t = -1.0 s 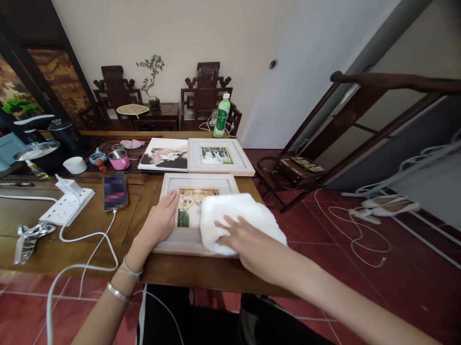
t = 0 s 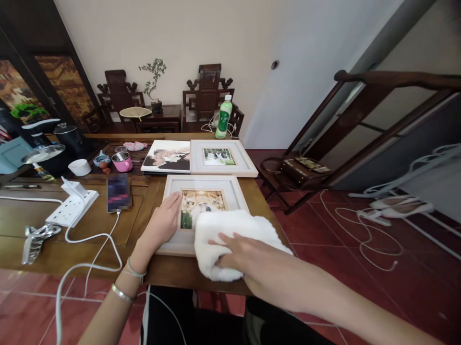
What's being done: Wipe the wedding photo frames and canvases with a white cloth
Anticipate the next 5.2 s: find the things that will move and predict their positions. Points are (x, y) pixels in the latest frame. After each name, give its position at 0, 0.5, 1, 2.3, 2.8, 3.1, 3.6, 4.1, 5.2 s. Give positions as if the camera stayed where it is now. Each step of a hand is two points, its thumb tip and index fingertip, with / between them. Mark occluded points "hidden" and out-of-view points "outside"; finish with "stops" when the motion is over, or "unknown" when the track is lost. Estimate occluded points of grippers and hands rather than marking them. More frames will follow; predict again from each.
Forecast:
white cloth: (238, 244) (221, 181) (223, 240) (206, 186) (235, 210) (198, 178) (239, 177) (269, 231) (263, 229)
left hand: (179, 210)/(184, 196) (180, 209)/(185, 197) (179, 209)/(184, 197) (183, 208)/(181, 188) (181, 211)/(184, 197) (171, 214)/(184, 198) stops
right hand: (249, 267)/(217, 272) (215, 200)/(201, 194) (234, 260)/(207, 271) (200, 206)/(186, 200) (239, 230)/(211, 225) (195, 194)/(185, 190) (236, 188)/(224, 193) (284, 257)/(246, 254) (269, 255)/(240, 247)

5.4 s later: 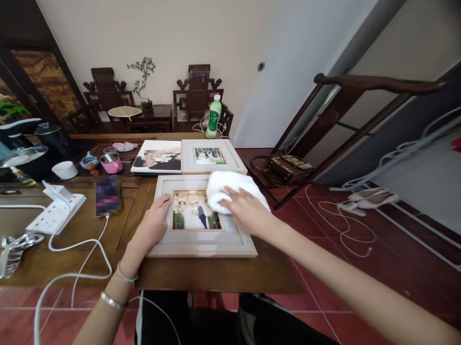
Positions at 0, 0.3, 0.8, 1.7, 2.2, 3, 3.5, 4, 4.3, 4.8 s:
white cloth: (235, 193) (235, 191) (234, 225) (225, 177) (239, 238) (227, 221) (220, 183) (225, 238) (214, 202) (209, 215)
right hand: (239, 212)/(218, 204) (237, 211)/(219, 207) (236, 254)/(211, 252) (225, 192)/(211, 188) (250, 261)/(222, 263) (233, 243)/(208, 241) (220, 203)/(202, 196) (235, 265)/(206, 269) (215, 223)/(192, 214) (210, 237)/(188, 234)

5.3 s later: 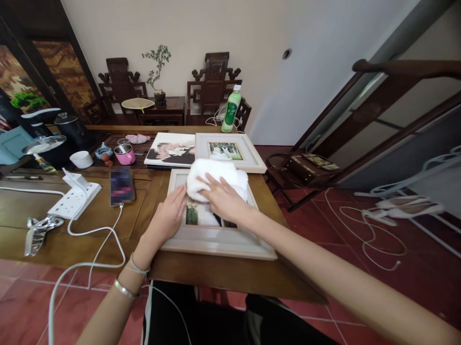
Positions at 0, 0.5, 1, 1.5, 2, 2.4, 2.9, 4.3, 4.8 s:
white cloth: (217, 181) (207, 200) (235, 221) (248, 229) (199, 176) (209, 170) (256, 183) (249, 221) (238, 188)
left hand: (184, 202)/(188, 188) (184, 200)/(181, 181) (174, 205)/(184, 187) (175, 207)/(186, 193) (174, 209)/(190, 196) (173, 209)/(189, 196) (173, 207)/(185, 194) (186, 204)/(190, 191) (186, 202)/(190, 191)
right hand: (215, 201)/(196, 194) (193, 225)/(181, 218) (224, 253)/(201, 240) (238, 264)/(214, 248) (201, 190)/(184, 189) (202, 187)/(196, 188) (257, 199)/(238, 201) (253, 245)/(225, 236) (240, 212)/(222, 207)

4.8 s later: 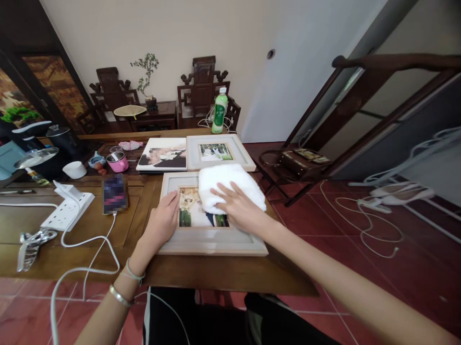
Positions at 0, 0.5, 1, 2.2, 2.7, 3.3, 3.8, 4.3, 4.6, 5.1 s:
white cloth: (229, 189) (245, 227) (229, 183) (235, 208) (224, 182) (225, 239) (207, 190) (213, 192) (202, 193) (205, 217)
right hand: (232, 212)/(215, 208) (262, 256)/(228, 254) (230, 204)/(211, 198) (240, 231)/(215, 225) (224, 201)/(204, 194) (236, 263)/(209, 269) (207, 211)/(189, 209) (218, 213)/(192, 210) (195, 215)/(181, 215) (203, 244)/(185, 242)

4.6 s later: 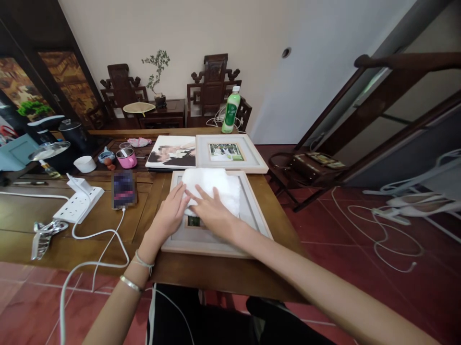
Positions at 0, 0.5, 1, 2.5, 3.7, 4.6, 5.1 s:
white cloth: (212, 193) (215, 217) (249, 226) (272, 223) (272, 203) (284, 236) (242, 176)
left hand: (187, 198)/(188, 186) (186, 198)/(189, 188) (177, 203)/(189, 190) stops
right hand: (204, 214)/(189, 214) (213, 245)/(194, 241) (245, 261)/(216, 251) (292, 235)/(254, 230) (276, 223)/(252, 227) (300, 264)/(259, 261) (240, 194)/(223, 189)

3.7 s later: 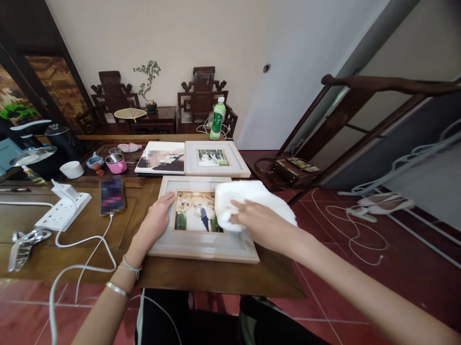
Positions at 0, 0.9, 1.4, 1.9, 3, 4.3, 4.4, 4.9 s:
white cloth: (251, 206) (260, 236) (226, 182) (233, 240) (221, 210) (200, 191) (201, 207) (194, 178)
left hand: (163, 211)/(177, 196) (164, 211)/(177, 196) (164, 211)/(177, 197) (170, 208)/(179, 196) (174, 208)/(179, 197) (169, 205)/(175, 193) (169, 204)/(175, 193) (169, 202)/(168, 183)
right hand: (254, 224)/(234, 229) (273, 261)/(240, 260) (224, 198)/(209, 194) (245, 264)/(214, 263) (229, 228)/(203, 222) (197, 213)/(182, 210) (202, 231)/(181, 231) (185, 197)/(174, 192)

